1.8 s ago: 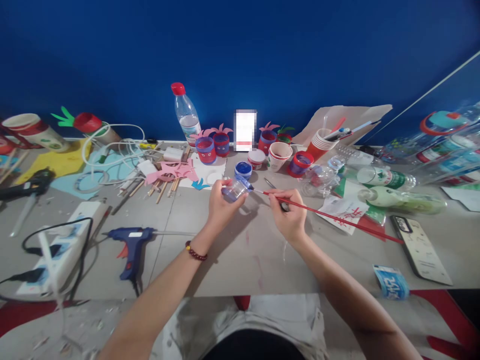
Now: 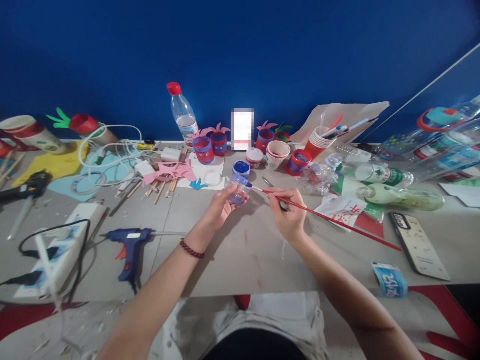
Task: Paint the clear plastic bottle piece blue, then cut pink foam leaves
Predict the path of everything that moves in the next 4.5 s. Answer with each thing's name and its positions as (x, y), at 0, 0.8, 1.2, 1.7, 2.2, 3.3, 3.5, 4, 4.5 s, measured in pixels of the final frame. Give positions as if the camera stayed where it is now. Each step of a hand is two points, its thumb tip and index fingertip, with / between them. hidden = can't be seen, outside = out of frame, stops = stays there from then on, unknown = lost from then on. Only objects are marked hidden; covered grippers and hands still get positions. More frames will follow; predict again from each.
left hand: (238, 185)/(240, 188) (247, 192)/(235, 188) (248, 191)/(234, 188) (237, 185)/(237, 189) (226, 178)/(236, 188) (239, 185)/(232, 184) (233, 181)/(233, 186) (231, 178)/(237, 187) (247, 195)/(231, 184)

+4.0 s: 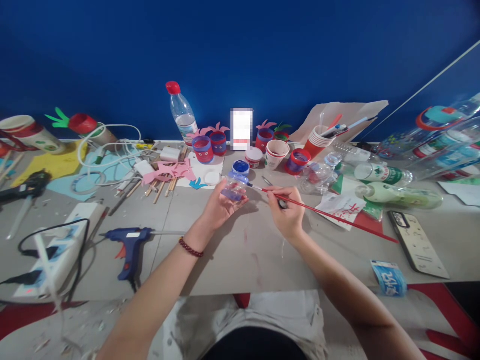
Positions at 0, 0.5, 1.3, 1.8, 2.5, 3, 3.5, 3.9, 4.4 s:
left hand: (230, 177)/(236, 186) (246, 194)/(230, 183) (229, 178)/(237, 188) (236, 183)/(231, 185) (240, 185)/(232, 188) (230, 177)/(237, 186) (250, 198)/(234, 186) (250, 193)/(235, 190) (240, 185)/(239, 193)

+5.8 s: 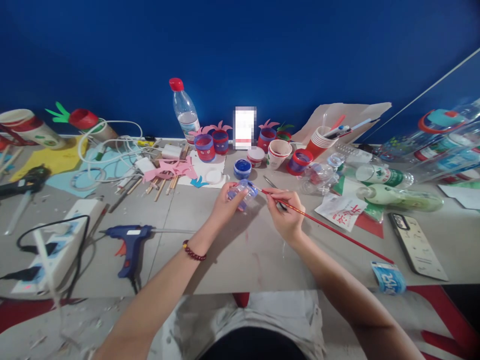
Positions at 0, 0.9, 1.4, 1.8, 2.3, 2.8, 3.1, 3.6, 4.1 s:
left hand: (250, 189)/(240, 187) (227, 180)/(241, 187) (247, 190)/(235, 184) unknown

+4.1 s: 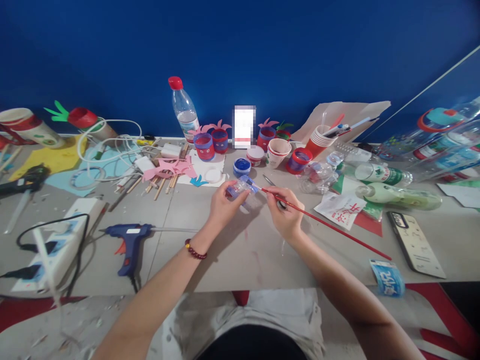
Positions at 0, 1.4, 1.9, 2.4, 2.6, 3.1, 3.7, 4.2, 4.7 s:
left hand: (248, 192)/(238, 184) (230, 175)/(235, 183) (250, 197)/(235, 183) (242, 184)/(240, 187) (236, 179)/(241, 188) (230, 173)/(240, 185) (245, 198)/(235, 181) (248, 193)/(235, 182) (245, 186)/(239, 184)

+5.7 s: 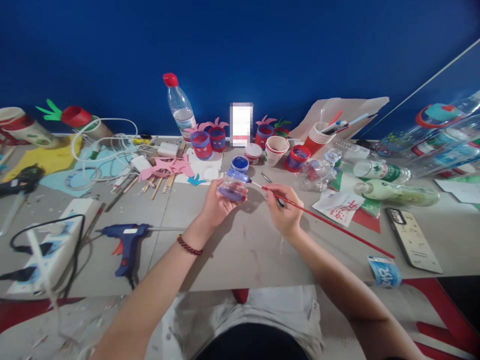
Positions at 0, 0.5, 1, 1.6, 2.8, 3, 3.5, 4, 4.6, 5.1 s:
left hand: (226, 177)/(239, 185) (242, 184)/(232, 182) (248, 196)/(232, 181) (240, 182)/(231, 181) (244, 189)/(232, 181) (244, 187)/(230, 179) (229, 175)/(231, 180) (246, 193)/(227, 178) (244, 187)/(229, 183) (231, 178)/(235, 183)

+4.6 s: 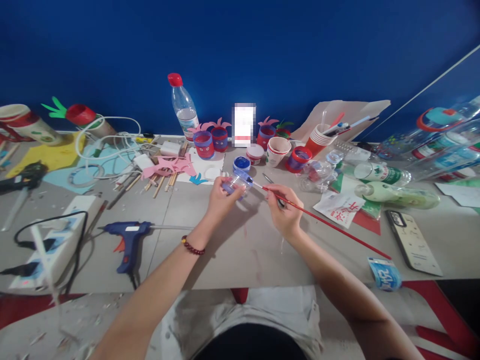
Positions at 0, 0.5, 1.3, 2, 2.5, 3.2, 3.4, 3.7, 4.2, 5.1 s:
left hand: (246, 187)/(230, 182) (233, 178)/(237, 183) (247, 192)/(232, 180) (243, 184)/(233, 181) (237, 180)/(239, 183) (248, 188)/(232, 180) (250, 195)/(232, 180) (248, 191)/(231, 180) (240, 179)/(230, 183) (235, 177)/(227, 176)

